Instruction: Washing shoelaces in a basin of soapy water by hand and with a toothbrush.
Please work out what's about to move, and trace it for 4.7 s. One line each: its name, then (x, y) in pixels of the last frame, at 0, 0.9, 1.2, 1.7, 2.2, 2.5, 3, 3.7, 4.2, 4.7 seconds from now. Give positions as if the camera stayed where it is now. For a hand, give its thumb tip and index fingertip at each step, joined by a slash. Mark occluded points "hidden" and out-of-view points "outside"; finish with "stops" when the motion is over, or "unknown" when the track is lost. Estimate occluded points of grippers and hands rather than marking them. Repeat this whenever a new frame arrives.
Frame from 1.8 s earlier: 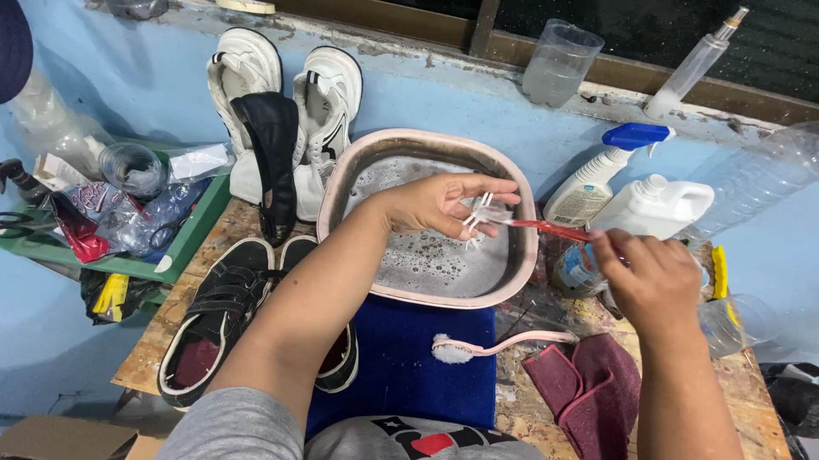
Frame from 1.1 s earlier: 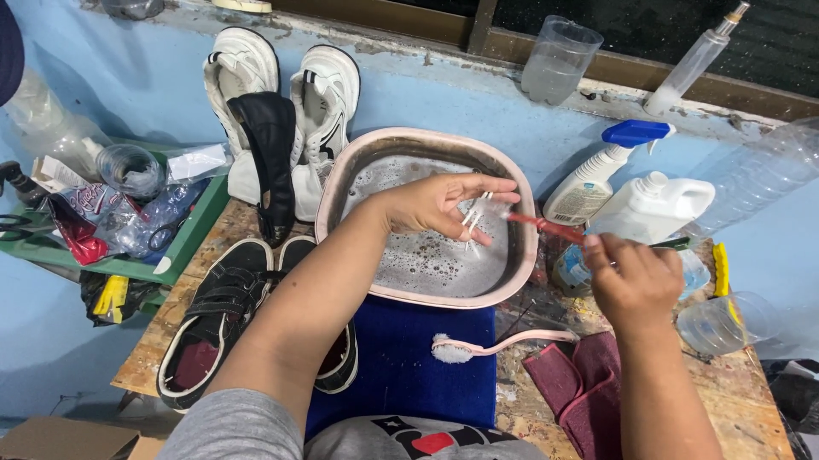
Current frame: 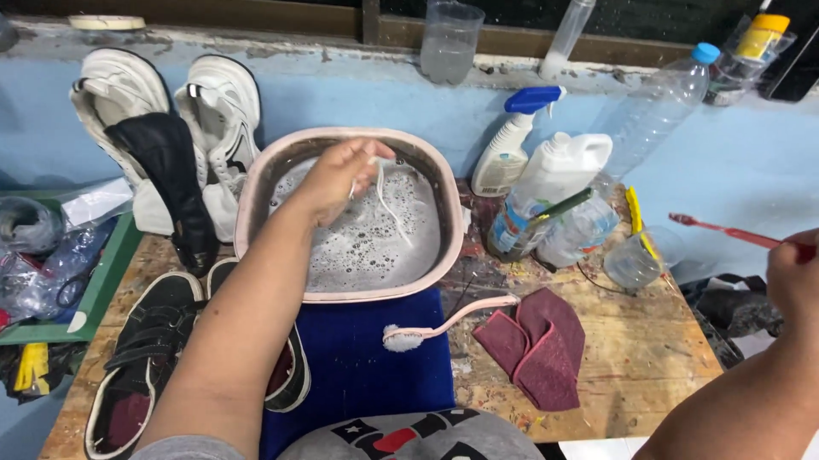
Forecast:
white shoelaces: (381, 192) (366, 178) (357, 171) (363, 142) (355, 149) (347, 147) (348, 155) (369, 214) (327, 115) (332, 183)
red toothbrush: (742, 235) (600, 231) stops
left hand: (372, 147)/(388, 157) (354, 137)/(368, 130) (332, 120)/(345, 116) (350, 141)/(367, 147) (356, 146)/(370, 153) (317, 117)/(335, 129) (351, 148)/(350, 169) (323, 115)/(345, 101) (326, 123)/(343, 109) (259, 100)/(300, 138)
right hand: (791, 248)/(784, 243) (428, 176)/(423, 160) (326, 118)/(324, 128) (368, 123)/(367, 144) (374, 132)/(375, 145) (355, 168)/(363, 178) (357, 145)/(366, 170) (337, 118)/(335, 84) (328, 135)/(320, 117) (342, 152)/(339, 145)

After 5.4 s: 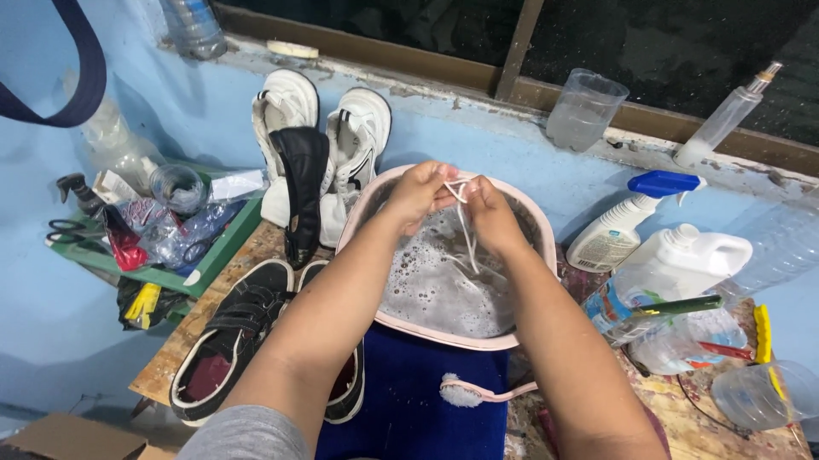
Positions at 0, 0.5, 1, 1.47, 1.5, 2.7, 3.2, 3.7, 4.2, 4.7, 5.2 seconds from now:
white shoelaces: (462, 213) (464, 218) (444, 247) (456, 254) (457, 253) (452, 245) (449, 243) (447, 246) (452, 240) (444, 244) (441, 256)
left hand: (444, 165)/(455, 171) (473, 189)/(461, 193) (446, 173)/(445, 193) (463, 188)/(467, 200) (462, 190)/(467, 199) (473, 193)/(471, 199) (462, 207)/(461, 201) (472, 200)/(478, 205) (476, 204)/(480, 202) (475, 198)/(476, 207) (476, 186)/(466, 226)
right hand: (468, 183)/(459, 201) (468, 187)/(459, 196) (475, 187)/(467, 183) (478, 184)/(470, 187) (481, 183)/(470, 180) (486, 180)/(492, 164) (473, 186)/(476, 181) (473, 185)/(478, 185) (479, 179)/(482, 184) stops

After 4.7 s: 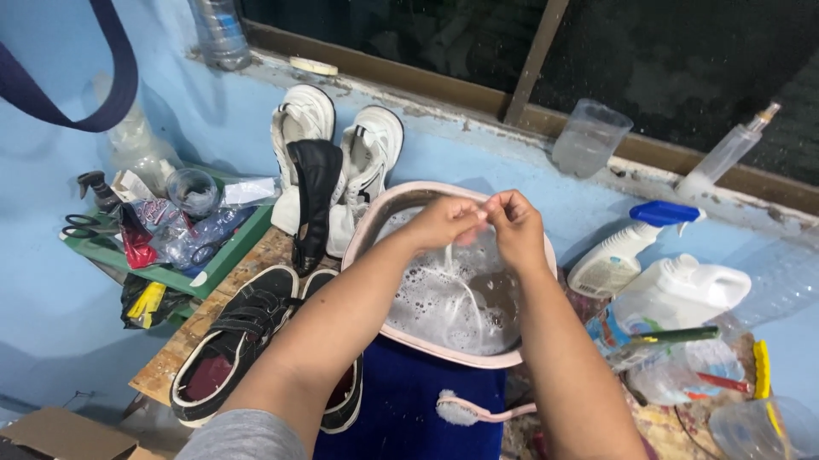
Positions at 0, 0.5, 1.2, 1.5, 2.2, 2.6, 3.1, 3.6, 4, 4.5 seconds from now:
white shoelaces: (449, 262) (446, 273) (450, 251) (464, 245) (466, 204) (483, 217) (464, 211) (460, 229) (448, 196) (463, 231)
left hand: (482, 219)/(483, 227) (484, 207)/(472, 245) (467, 183)/(489, 177) (483, 198)/(502, 199) (351, 140)/(366, 147) (481, 219)/(476, 234) (352, 131)/(368, 158) (477, 194)/(489, 196) (414, 149)/(404, 162) (443, 177)/(437, 157)
right hand: (486, 202)/(486, 207) (485, 200)/(485, 207) (499, 194)/(460, 193) (484, 204)/(469, 208) (497, 203)/(490, 219) (495, 204)/(485, 218) (483, 218)/(480, 234) (462, 198)/(452, 204) (468, 211)/(464, 229) (484, 210)/(475, 226)

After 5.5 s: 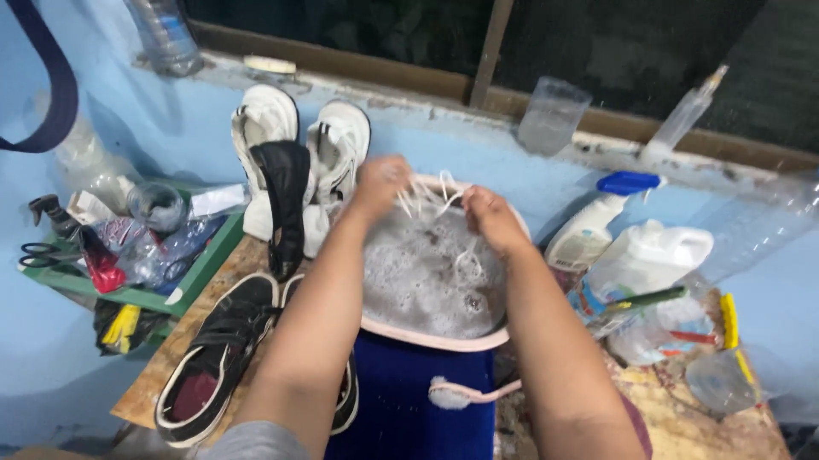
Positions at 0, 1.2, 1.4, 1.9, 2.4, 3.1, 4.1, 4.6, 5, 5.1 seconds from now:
white shoelaces: (433, 201) (427, 224) (433, 230) (381, 178) (405, 200) (417, 207) (423, 186) (429, 188) (447, 229) (444, 226)
left hand: (402, 173)/(404, 169) (440, 199)/(448, 182) (457, 210)/(451, 223) (355, 131)/(350, 160) (404, 142)/(388, 173) (433, 173)/(434, 186) (428, 171)/(416, 177) (384, 152)/(375, 158) (433, 175)/(435, 175) (431, 173)/(436, 171)
right hand: (472, 194)/(462, 208) (459, 206)/(452, 217) (456, 208)/(450, 220) (463, 203)/(454, 210) (455, 191)/(453, 222) (439, 199)/(434, 195) (436, 183)/(435, 220) (475, 171)/(461, 170) (465, 161)/(467, 147) (461, 169)/(465, 159)

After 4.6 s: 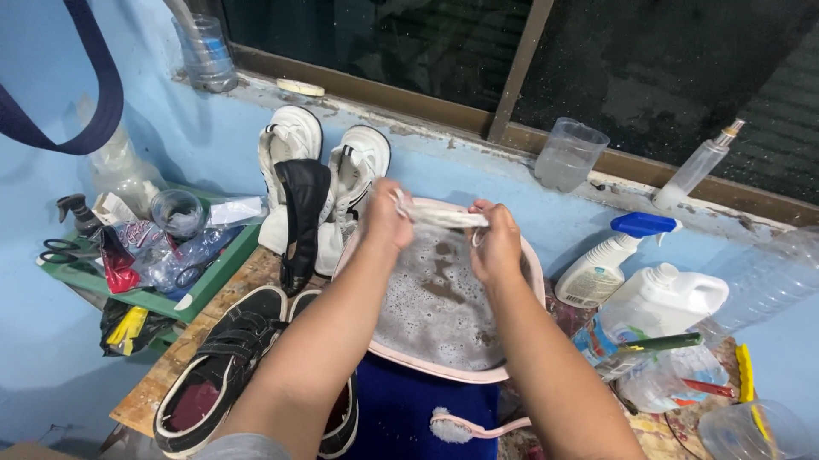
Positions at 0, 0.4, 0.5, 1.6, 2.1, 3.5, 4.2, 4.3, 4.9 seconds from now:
white shoelaces: (442, 218) (458, 260) (455, 257) (411, 207) (427, 207) (466, 255) (474, 249) stops
red toothbrush: (704, 387) (704, 387) (704, 387) (704, 387) (704, 387) (622, 297) (556, 267) (516, 287) (501, 315)
left hand: (401, 181)/(391, 186) (447, 206)/(449, 206) (445, 204)/(450, 203) (401, 171)/(418, 185) (426, 175)/(444, 199) (476, 226)/(492, 244) (485, 222)/(499, 250) (483, 217)/(497, 248) (481, 220)/(480, 237)
right hand: (488, 205)/(474, 203) (479, 195)/(481, 181) (475, 202)/(479, 192) (470, 279)/(471, 277) (761, 335)/(744, 328) (684, 294)/(687, 313) (600, 280)/(590, 289) (537, 311)/(528, 319) (525, 365)/(516, 360)

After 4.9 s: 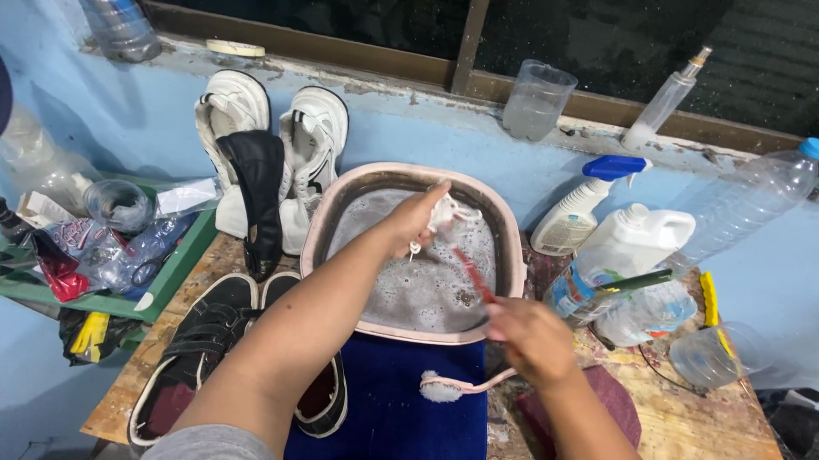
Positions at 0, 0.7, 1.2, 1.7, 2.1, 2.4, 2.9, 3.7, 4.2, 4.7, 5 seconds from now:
white shoelaces: (443, 213) (417, 191) (413, 188) (407, 172) (423, 186) (413, 197) (398, 226) (423, 167) (436, 175) (440, 187) (439, 194)
red toothbrush: (479, 281) (671, 300) (684, 317) stops
left hand: (450, 184)/(451, 202) (431, 177)/(438, 176) (406, 149)/(413, 183) (432, 166)/(424, 118) (446, 220)/(433, 175) (426, 210)/(420, 190) (403, 180)/(410, 186) (391, 163)/(409, 162) (439, 173)/(444, 163) (420, 153)/(434, 180) (410, 160)/(451, 198)
right hand: (506, 328)/(497, 325) (702, 295)/(695, 298) (559, 236)/(560, 214) (421, 147)/(403, 147) (414, 172)/(410, 185) (412, 179)/(410, 206) (399, 222)/(395, 233) (427, 175)/(430, 157) (413, 174)/(416, 155) (454, 154)/(428, 188) (445, 165)/(441, 146)

